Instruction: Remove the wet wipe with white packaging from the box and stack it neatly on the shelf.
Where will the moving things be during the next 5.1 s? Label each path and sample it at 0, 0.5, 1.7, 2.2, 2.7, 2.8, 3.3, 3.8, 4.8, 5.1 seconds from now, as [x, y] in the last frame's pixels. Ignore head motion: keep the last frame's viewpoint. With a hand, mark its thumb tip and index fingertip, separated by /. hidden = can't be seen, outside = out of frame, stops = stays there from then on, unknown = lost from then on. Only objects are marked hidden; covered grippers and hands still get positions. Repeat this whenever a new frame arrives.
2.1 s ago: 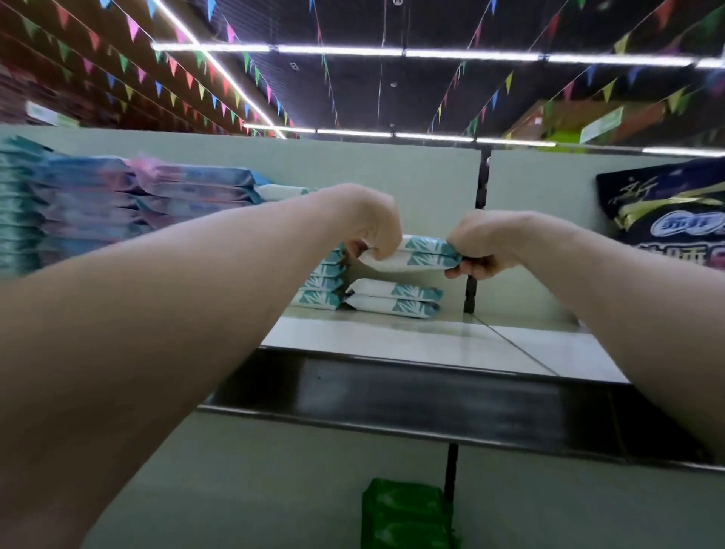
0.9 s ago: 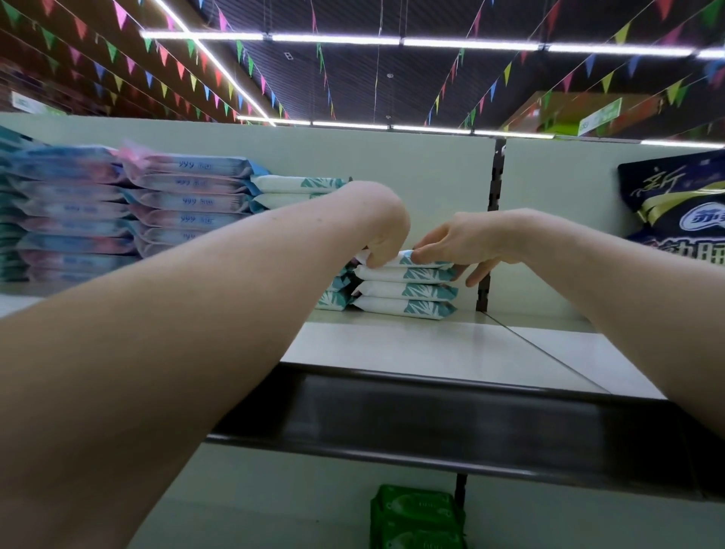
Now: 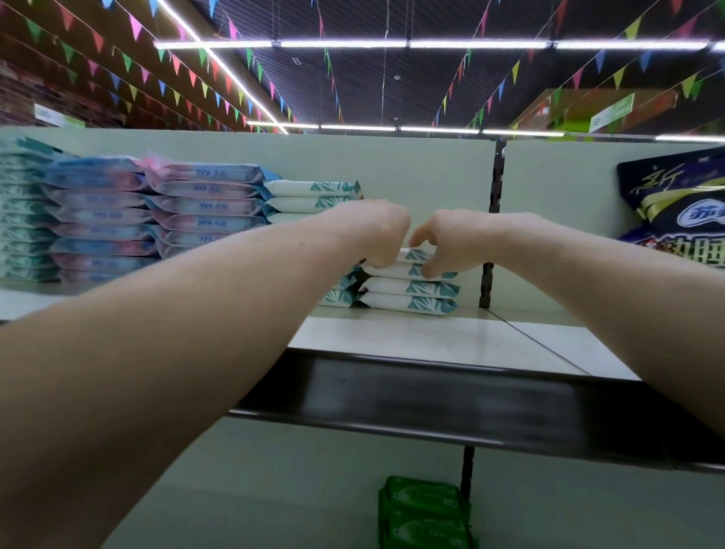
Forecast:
right hand: [422, 269]/[407, 243] [435, 264]/[418, 260] unknown

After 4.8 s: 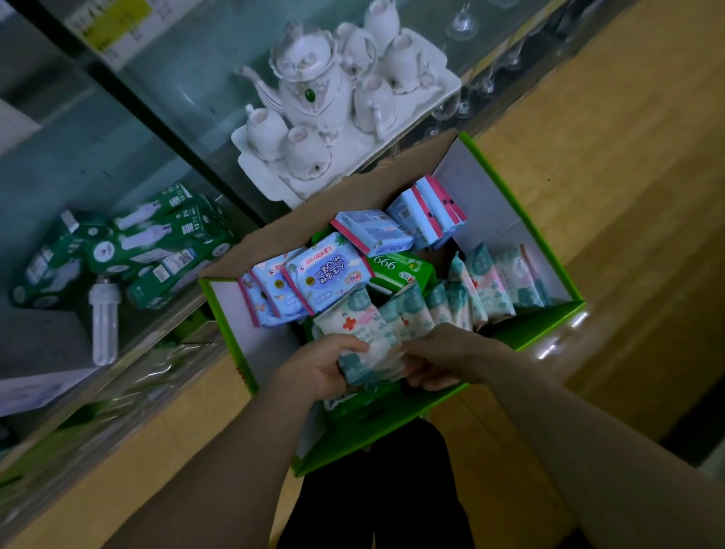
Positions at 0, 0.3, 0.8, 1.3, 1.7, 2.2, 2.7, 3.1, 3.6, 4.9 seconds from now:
pair of white and teal wet wipe packs: [360, 334] [360, 334] [354, 329] [370, 326] [370, 332] [367, 318] [370, 327] [371, 304] [390, 289] hidden
left hand: [373, 355]/[378, 343] [368, 352]/[373, 338] [364, 351]/[369, 332] [358, 304]/[362, 306] [375, 286]/[365, 291] [364, 289]/[356, 297] [375, 295]/[359, 313] [369, 276]/[357, 295] [393, 253]/[379, 284] unknown
right hand: [398, 349]/[406, 365] [413, 366]/[400, 364] [382, 293]/[381, 317] [388, 295]/[386, 296] [373, 270]/[385, 286] [388, 276]/[391, 286] [374, 270]/[382, 299] [402, 263]/[402, 291] [437, 254]/[419, 284] unknown

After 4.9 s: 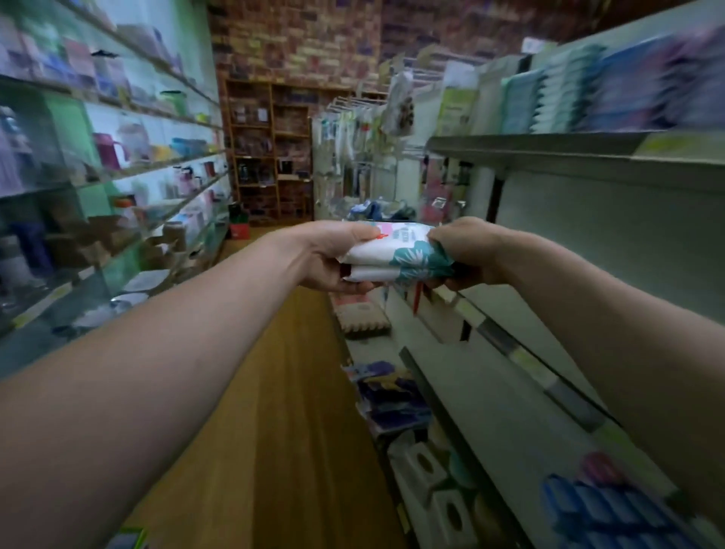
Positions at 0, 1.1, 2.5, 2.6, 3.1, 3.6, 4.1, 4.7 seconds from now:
pair of white and teal wet wipe packs: [397, 252] outside outside outside outside outside outside outside
left hand: [382, 237]/[384, 255] outside outside outside outside outside outside outside
right hand: [431, 239]/[421, 257] outside outside outside outside outside outside outside

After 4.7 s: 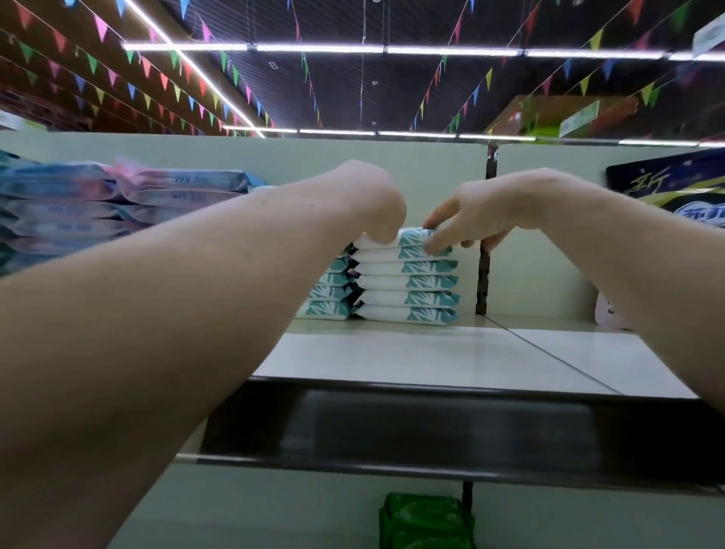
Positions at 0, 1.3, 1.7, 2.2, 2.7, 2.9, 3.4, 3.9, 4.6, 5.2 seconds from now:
left hand: [380, 220]/[368, 220] [372, 227]/[372, 222] [336, 230]/[342, 235] [24, 273]/[23, 293] unknown
right hand: [422, 245]/[413, 227] [423, 253]/[406, 226] [375, 253]/[362, 246] [106, 300]/[121, 282] unknown

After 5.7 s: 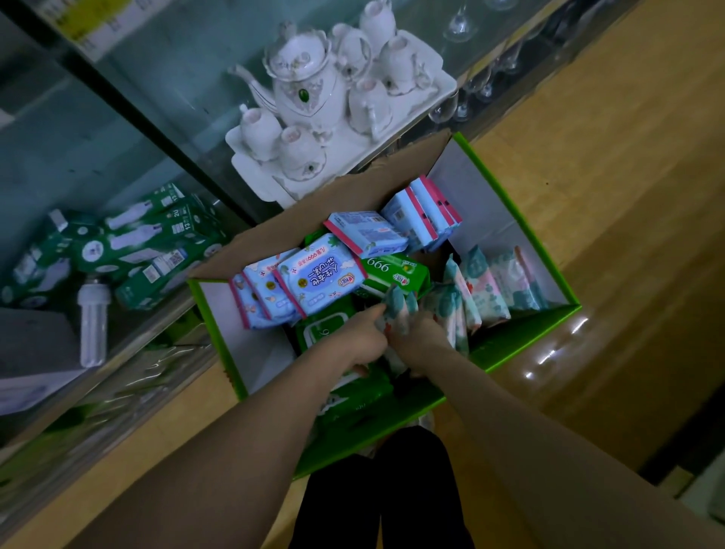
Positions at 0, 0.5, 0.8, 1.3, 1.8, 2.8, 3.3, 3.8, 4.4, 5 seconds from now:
pair of white and teal wet wipe packs: [399, 323] [411, 327] [414, 310] [467, 292] [638, 309] hidden hidden hidden hidden hidden
left hand: [378, 341]/[389, 301] [414, 288]/[395, 290] [400, 273]/[398, 289] [447, 250]/[437, 265] [584, 188]/[573, 233] unknown
right hand: [386, 330]/[409, 325] [409, 317]/[408, 314] [427, 267]/[442, 276] [500, 234]/[502, 249] [668, 172]/[622, 213] unknown

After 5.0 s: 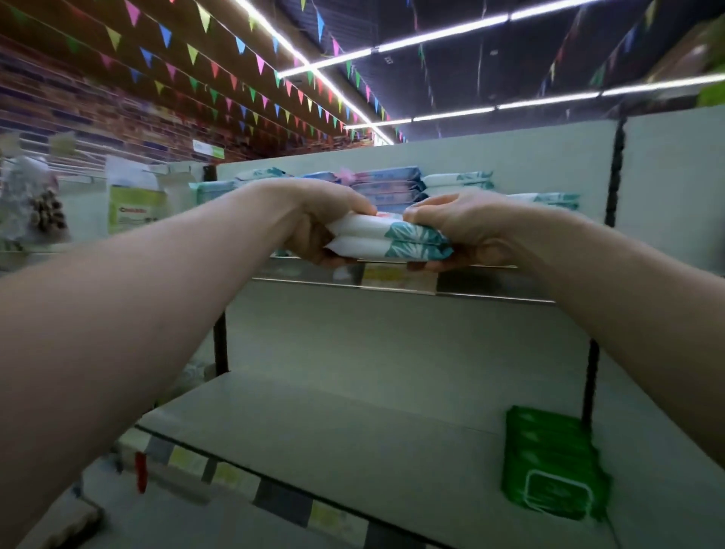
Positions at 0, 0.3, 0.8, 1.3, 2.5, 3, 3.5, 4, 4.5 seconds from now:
pair of white and teal wet wipe packs: [389, 238] [512, 223] [593, 181] [567, 164] [536, 181] [537, 183] [540, 182] [543, 183] [537, 185]
left hand: [376, 216]/[372, 237] [491, 208]/[480, 227] [580, 169]/[550, 188] [562, 141]/[541, 158] [507, 183]/[508, 161] [505, 181]/[507, 167] [512, 180]/[507, 182] [515, 186]/[519, 183] [505, 188]/[510, 190]
right hand: [397, 214]/[396, 226] [530, 200]/[523, 209] [616, 156]/[610, 173] [583, 142]/[578, 157] [560, 189]/[549, 166] [556, 184]/[549, 168] [555, 184]/[550, 171] [557, 185]/[553, 171] [553, 183]/[545, 173]

